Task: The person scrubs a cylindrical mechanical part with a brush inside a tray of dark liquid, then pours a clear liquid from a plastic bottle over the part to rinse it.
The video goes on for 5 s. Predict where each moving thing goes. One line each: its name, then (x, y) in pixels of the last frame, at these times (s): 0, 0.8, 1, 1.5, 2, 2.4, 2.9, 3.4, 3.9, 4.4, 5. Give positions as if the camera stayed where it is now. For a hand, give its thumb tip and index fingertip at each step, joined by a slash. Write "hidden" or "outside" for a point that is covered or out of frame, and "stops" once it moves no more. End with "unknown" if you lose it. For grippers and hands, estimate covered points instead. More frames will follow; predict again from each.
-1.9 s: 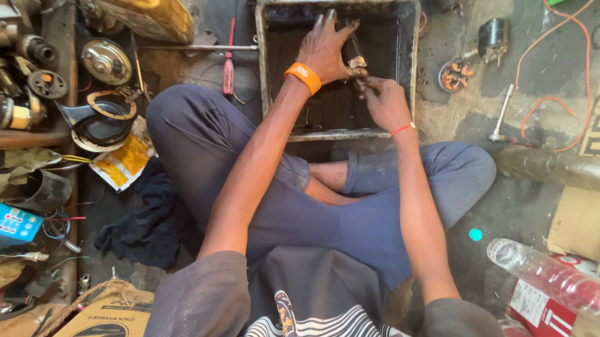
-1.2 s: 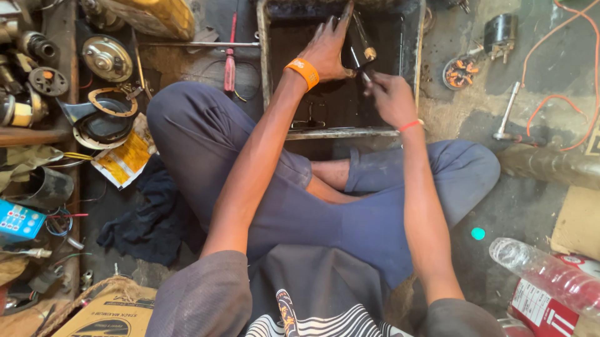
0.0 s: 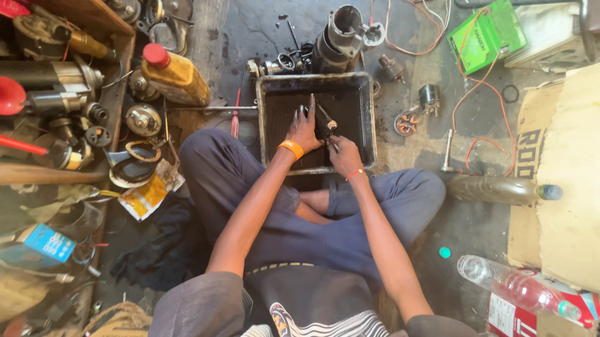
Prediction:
small thin cleaning brush: (334, 144) (332, 145) (336, 141) (333, 147) (323, 146) (328, 145) (327, 148) (326, 151) (321, 151) (319, 148) (328, 138)
left hand: (328, 143)/(310, 96) (329, 144)/(314, 100) (328, 148)/(318, 105) (327, 135)/(320, 108) (321, 135)/(323, 114) (325, 137)/(324, 112) (330, 135)/(320, 106) (326, 139)/(322, 111) (325, 136)/(320, 108) (322, 141)/(323, 114) (324, 130)/(322, 98)
right hand: (330, 143)/(329, 137) (334, 145)/(333, 138) (335, 145)/(335, 143) (336, 150)/(336, 144) (323, 149)/(325, 144) (329, 149)/(328, 144) (332, 152)/(330, 146) (329, 153)/(327, 145) (324, 157)/(323, 150) (326, 154)/(321, 150) (328, 145)/(325, 141)

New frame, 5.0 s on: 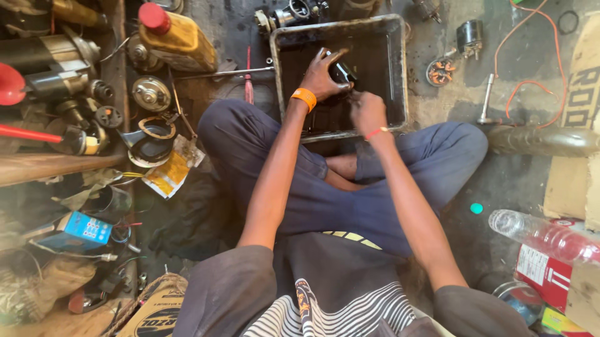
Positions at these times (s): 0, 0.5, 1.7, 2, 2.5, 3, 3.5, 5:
small thin cleaning brush: (352, 96) (347, 101) (348, 107) (366, 103) (356, 117) (353, 103) (343, 94) (350, 93)
left hand: (348, 87)/(343, 49) (348, 85)/(343, 50) (348, 93)/(344, 61) (338, 96)/(325, 38) (353, 76)/(324, 36) (354, 77)/(327, 37) (353, 81)/(332, 39) (351, 84)/(337, 41)
right hand: (354, 104)/(350, 100) (351, 103)/(349, 97) (348, 108)/(346, 103) (373, 116)/(370, 112) (362, 125)/(363, 120) (357, 112)/(354, 109) (349, 98)/(347, 98) (349, 97)/(348, 96)

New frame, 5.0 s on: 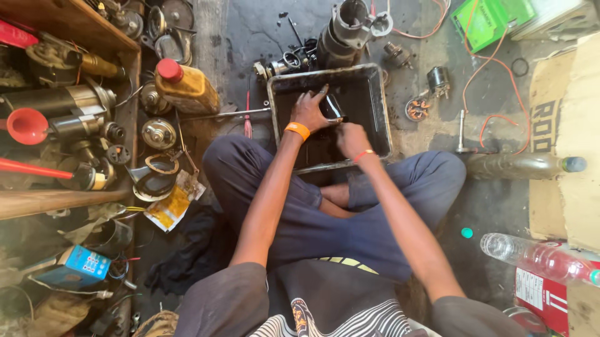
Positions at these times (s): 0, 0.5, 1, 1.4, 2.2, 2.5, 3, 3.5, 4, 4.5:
black metal cylindrical housing: (330, 107) (331, 108) (327, 111) (318, 109) (323, 112) (315, 102) (316, 102) (317, 98) (321, 102) (318, 97)
small thin cleaning brush: (339, 128) (338, 132) (335, 134) (327, 131) (353, 105) (352, 117) (341, 131) (332, 118) (336, 126) (322, 123)
left hand: (339, 121)/(325, 85) (343, 121)/(328, 85) (338, 124)/(321, 82) (328, 110)/(310, 89) (333, 121)/(317, 84) (315, 131)/(304, 79) (319, 108)/(301, 83) (324, 111)/(305, 77) (326, 116)/(308, 83) (323, 111)/(306, 82)
right hand: (339, 132)/(338, 131) (337, 136)/(333, 131) (335, 139)/(336, 136) (335, 139)/(331, 135) (360, 121)/(359, 110) (361, 128)/(358, 120) (348, 138)/(348, 130) (333, 124)/(332, 117) (332, 128)/(331, 122) (329, 129)/(329, 123)

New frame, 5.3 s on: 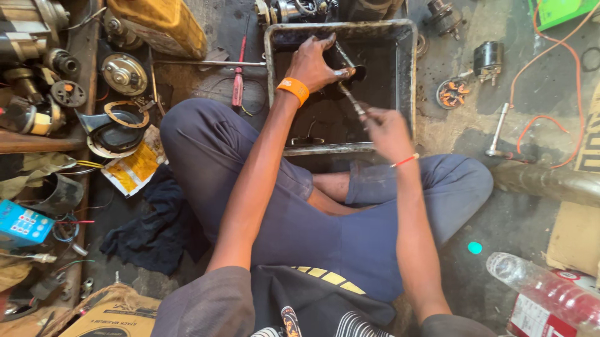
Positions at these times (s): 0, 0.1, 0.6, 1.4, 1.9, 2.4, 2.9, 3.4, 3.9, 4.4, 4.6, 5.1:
small thin cleaning brush: (353, 102) (367, 90) (357, 99) (365, 99) (358, 98) (359, 108) (344, 104) (352, 105) (344, 101) (358, 98) (357, 104) (347, 98)
left hand: (352, 72)/(331, 33) (350, 70)/(331, 33) (353, 76)/(339, 39) (333, 92)/(333, 24) (347, 73)/(337, 33) (353, 80)/(343, 40) (352, 83)/(342, 41) (354, 80)/(340, 44) (353, 81)/(344, 40) (352, 82)/(341, 50) (354, 75)/(341, 43) (353, 80)/(342, 47)
right hand: (366, 114)/(364, 116) (372, 112)/(369, 112) (367, 117)/(364, 111) (373, 115)/(371, 106) (365, 110)/(361, 99) (359, 110)/(354, 100) (356, 109)/(352, 102) (355, 111)/(348, 102) (351, 102)/(348, 94) (361, 109)/(358, 99) (356, 109)/(354, 99) (353, 109)/(351, 101)

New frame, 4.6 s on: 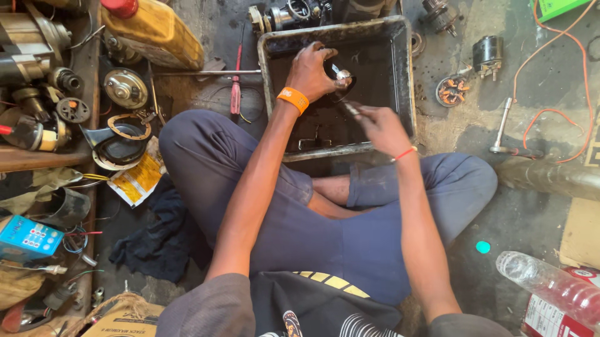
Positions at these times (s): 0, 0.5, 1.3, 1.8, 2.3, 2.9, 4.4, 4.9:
black metal cylindrical housing: (338, 73) (339, 75) (339, 77) (339, 72) (339, 77) (342, 75) (351, 69) (347, 68)
small thin cleaning brush: (352, 109) (341, 103) (342, 110) (355, 102) (341, 109) (350, 103) (365, 102) (362, 103)
left hand: (348, 80)/(333, 49) (346, 84)/(334, 53) (348, 84)/(335, 52) (349, 81)/(333, 53) (349, 88)/(336, 53) (354, 94)/(342, 48) (344, 102)/(339, 33) (350, 101)/(344, 39)
right hand: (350, 113)/(348, 104) (348, 114)/(346, 105) (349, 114)/(349, 107) (361, 116)/(356, 111) (346, 115)/(344, 107) (351, 111)/(350, 105) (366, 107)/(366, 93) (360, 106)/(362, 94)

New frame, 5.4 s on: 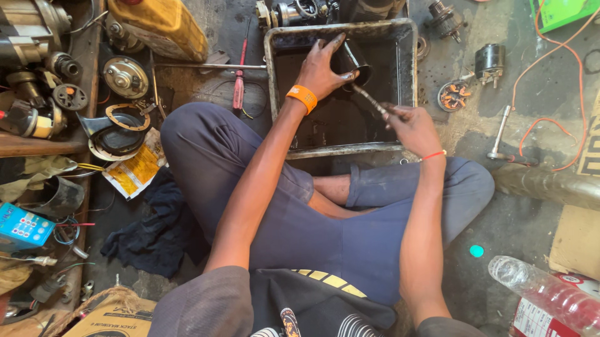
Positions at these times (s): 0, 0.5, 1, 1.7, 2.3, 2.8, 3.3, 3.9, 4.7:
black metal cylindrical housing: (350, 61) (348, 63) (348, 62) (349, 65) (351, 69) (350, 69) (348, 71) (350, 74) (345, 72)
small thin cleaning brush: (372, 102) (358, 115) (371, 108) (353, 100) (357, 103) (364, 100) (357, 105) (363, 100) (350, 107)
left hand: (353, 75)/(338, 32) (354, 75)/(338, 31) (356, 78)/(336, 35) (354, 87)/(345, 41) (356, 86)/(344, 43) stops
right hand: (386, 116)/(383, 108) (366, 122)/(367, 112) (391, 122)/(384, 111) (359, 105)/(356, 97) (356, 106)/(352, 106) (355, 105)/(350, 104) (359, 108)/(356, 102) (354, 106)/(352, 104) (362, 109)/(359, 109)

